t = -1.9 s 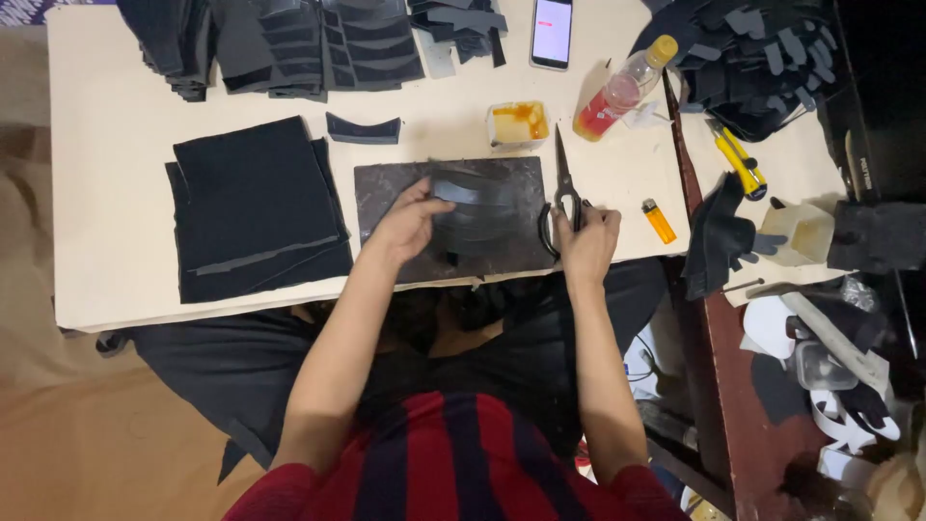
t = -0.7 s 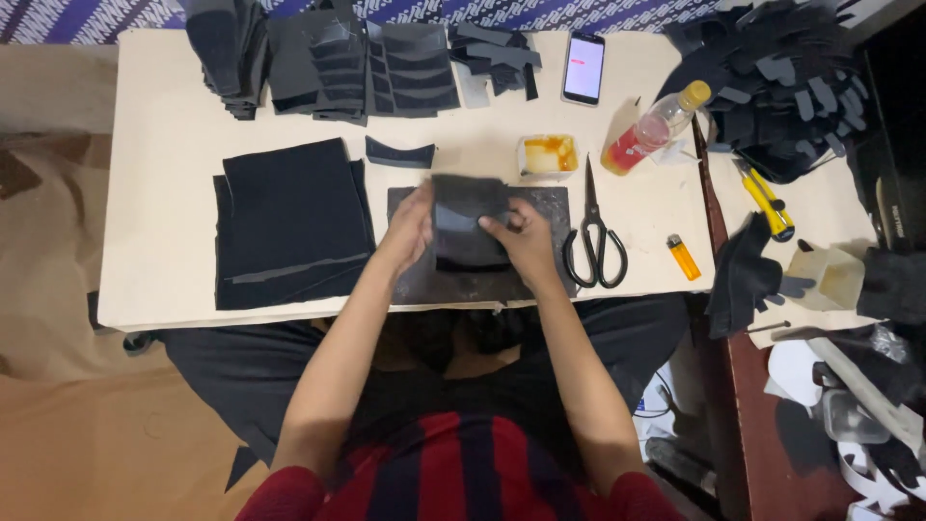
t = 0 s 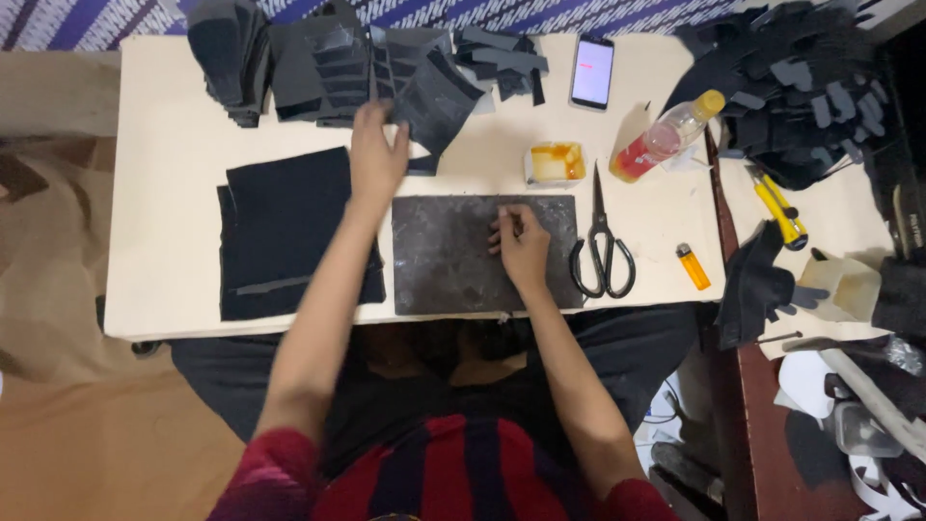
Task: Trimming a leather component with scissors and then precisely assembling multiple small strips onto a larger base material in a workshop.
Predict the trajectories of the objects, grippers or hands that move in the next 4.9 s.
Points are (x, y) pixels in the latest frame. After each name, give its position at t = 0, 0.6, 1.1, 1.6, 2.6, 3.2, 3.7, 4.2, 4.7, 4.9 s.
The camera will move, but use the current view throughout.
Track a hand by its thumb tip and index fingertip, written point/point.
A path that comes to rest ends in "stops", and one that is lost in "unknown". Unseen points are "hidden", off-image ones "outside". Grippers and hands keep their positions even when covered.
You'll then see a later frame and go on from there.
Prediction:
long grey base sheet: (291, 214) (297, 220) (320, 222) (273, 215) (438, 197) (467, 252) (444, 247) (421, 260) (419, 274) (424, 268)
tapered grey sheet piece: hidden hidden hidden hidden (296, 233) (259, 239) stops
left hand: (405, 123)/(391, 105) (323, 238)/(322, 235) (264, 173)/(276, 184) (157, 150)/(175, 147) (261, 241)/(250, 189) (404, 236)/(375, 239) (338, 238)/(308, 221) (318, 243)/(276, 212) (488, 277)/(493, 251) (524, 289)/(525, 249)
right hand: (503, 212)/(500, 212) (505, 222)/(500, 222) (404, 265)/(441, 194) (361, 194)/(365, 189) (490, 186)/(513, 179) (546, 273)/(579, 273) (551, 257)/(574, 252) (550, 271)/(565, 249) (531, 234)/(575, 213) (548, 228)/(572, 199)

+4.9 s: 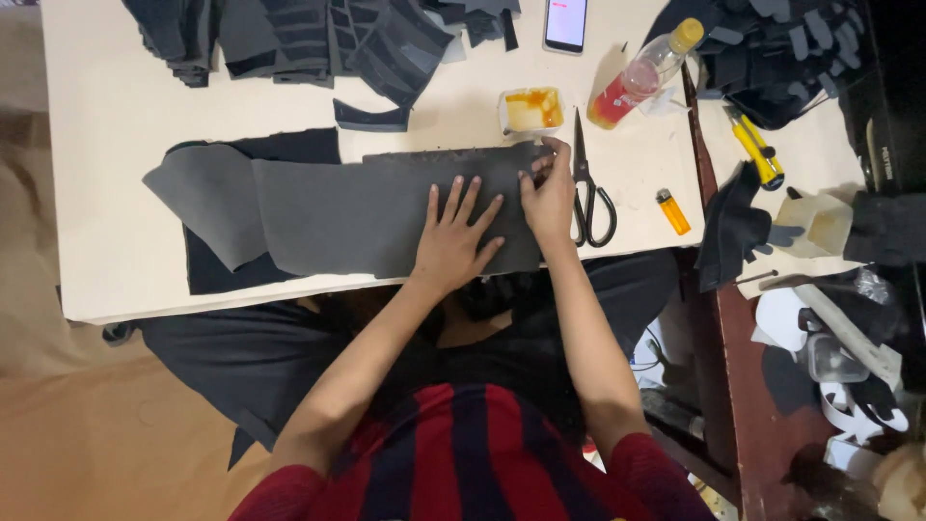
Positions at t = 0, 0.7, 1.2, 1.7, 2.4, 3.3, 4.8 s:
curved leather strip: hidden hidden (366, 113) (472, 206) stops
left hand: (503, 239)/(501, 198) (384, 127)/(385, 98) (379, 124)/(379, 106) (476, 199)/(459, 209) (445, 230)/(441, 220) (444, 230)/(439, 219) (449, 229)/(444, 227)
right hand: (524, 176)/(546, 142) (518, 139)/(539, 110) (504, 117)/(511, 112) (534, 136)/(535, 129) (495, 201)/(481, 175) (480, 252)/(464, 243) (529, 228)/(529, 198)

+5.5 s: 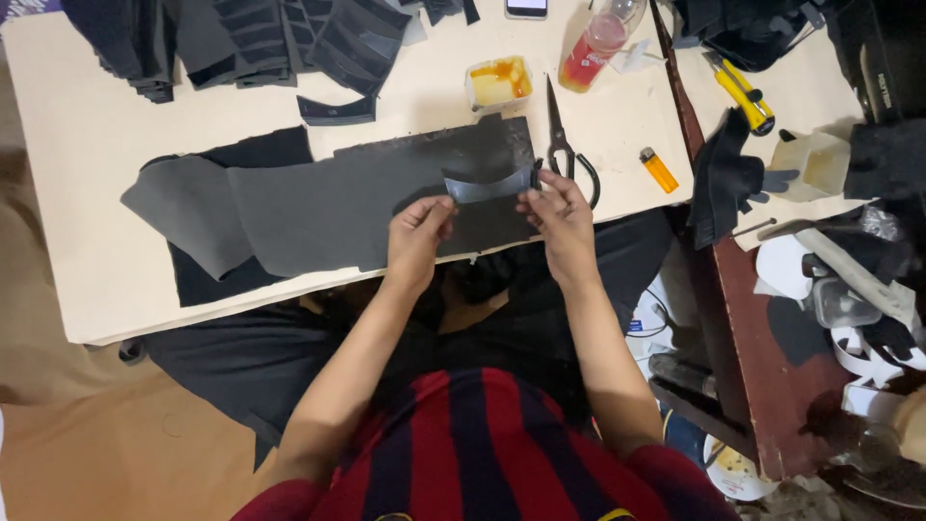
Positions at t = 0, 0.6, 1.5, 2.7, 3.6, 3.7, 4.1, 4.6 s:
curved leather strip: (488, 188) (495, 232) (492, 238) stops
left hand: (448, 204)/(454, 203) (465, 227)/(470, 230) (457, 245)/(446, 249) (478, 224)/(474, 252) (455, 223)/(453, 254) (489, 256)/(491, 268) (493, 273)/(494, 232) (487, 262)/(467, 231)
right hand: (532, 194)/(541, 174) (521, 219)/(540, 201) (517, 239)/(545, 221) (512, 220)/(576, 203) (506, 225)/(583, 212) (515, 229)/(587, 212) (490, 264)/(500, 224) (500, 259)/(522, 202)

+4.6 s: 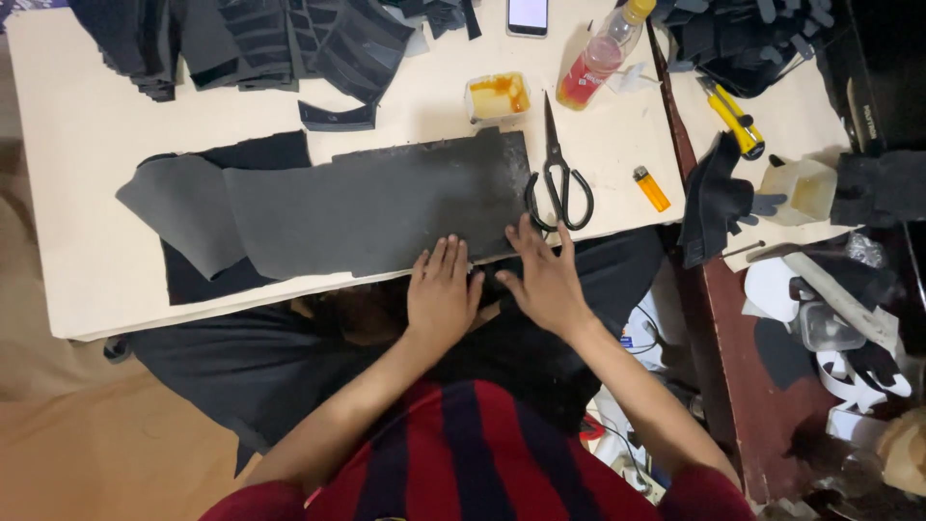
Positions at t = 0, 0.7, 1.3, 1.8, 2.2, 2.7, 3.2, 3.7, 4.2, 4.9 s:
curved leather strip: hidden (354, 116) (401, 203) (412, 208) (412, 205) (412, 209) (411, 207) (413, 208) (413, 205) (471, 203)
left hand: (483, 274)/(464, 243) (355, 120)/(352, 109) (403, 177)/(400, 178) (404, 195)/(404, 195) (408, 217)/(406, 204) (385, 216)/(392, 209) (397, 243)/(398, 239) (404, 239)/(400, 237) (403, 239)/(396, 236) (436, 207)/(438, 205)
right hand: (495, 271)/(519, 216) (471, 105)/(486, 94) (484, 114)/(487, 118) (489, 128)/(503, 103) (436, 191)/(421, 176) (434, 207)/(417, 206) (435, 245)/(424, 239) (457, 223)/(446, 208) (558, 202)/(593, 173) (511, 197)/(527, 173)

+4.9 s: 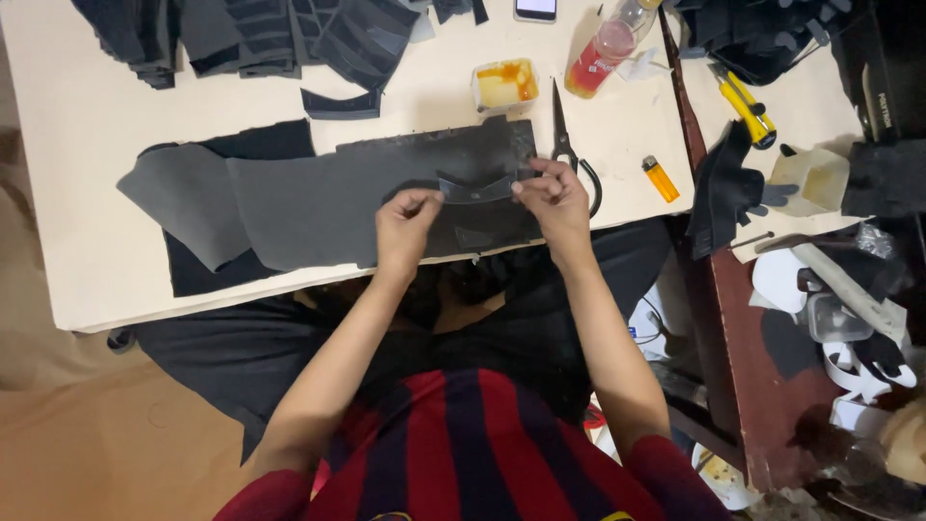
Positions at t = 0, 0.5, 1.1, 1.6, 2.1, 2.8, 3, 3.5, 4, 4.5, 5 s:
curved leather strip: (476, 192) (486, 214) stops
curved leather strip: hidden hidden hidden hidden hidden hidden hidden (361, 104) (351, 102) (420, 204) (419, 205)
left hand: (442, 197)/(443, 195) (451, 216)/(449, 219) (452, 220)/(449, 225) (444, 225)/(422, 207) (489, 257)/(483, 216) (487, 247)/(459, 208) (463, 227)/(455, 211) (364, 119)/(355, 91) (346, 90)/(349, 82) (415, 186)/(395, 185) (412, 217)/(415, 208)
right hand: (517, 186)/(533, 162) (523, 208)/(542, 179) (520, 213)/(540, 184) (522, 216)/(536, 169) (472, 267)/(484, 208) (481, 268)/(514, 197) (500, 238)/(542, 177) (472, 106)/(488, 81) (495, 86)/(493, 88) (479, 133)/(499, 138) (443, 191)/(428, 179)

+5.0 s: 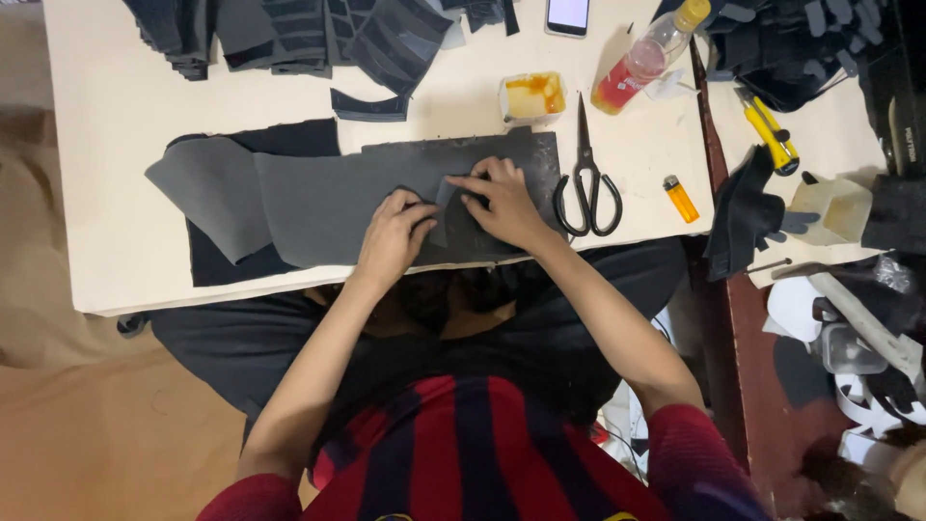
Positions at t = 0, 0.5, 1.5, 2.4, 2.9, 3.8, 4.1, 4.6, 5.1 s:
curved leather strip: (441, 210) (440, 213) (440, 219) (443, 211) (496, 190) (505, 201) stops
left hand: (434, 222)/(437, 213) (422, 232)/(427, 222) (429, 248)/(424, 243) (429, 249)/(429, 245) (461, 197)/(464, 196) (469, 204)/(466, 209) (471, 204)/(467, 209) (473, 206)/(468, 211) (470, 211)/(456, 194)
right hand: (466, 198)/(451, 185) (464, 230)/(445, 229) (454, 270)/(464, 266) (545, 222)/(549, 201) (538, 192)/(547, 172) (537, 200)/(560, 173) (540, 203)/(562, 178) (539, 201)/(562, 178) (537, 205)/(568, 170)

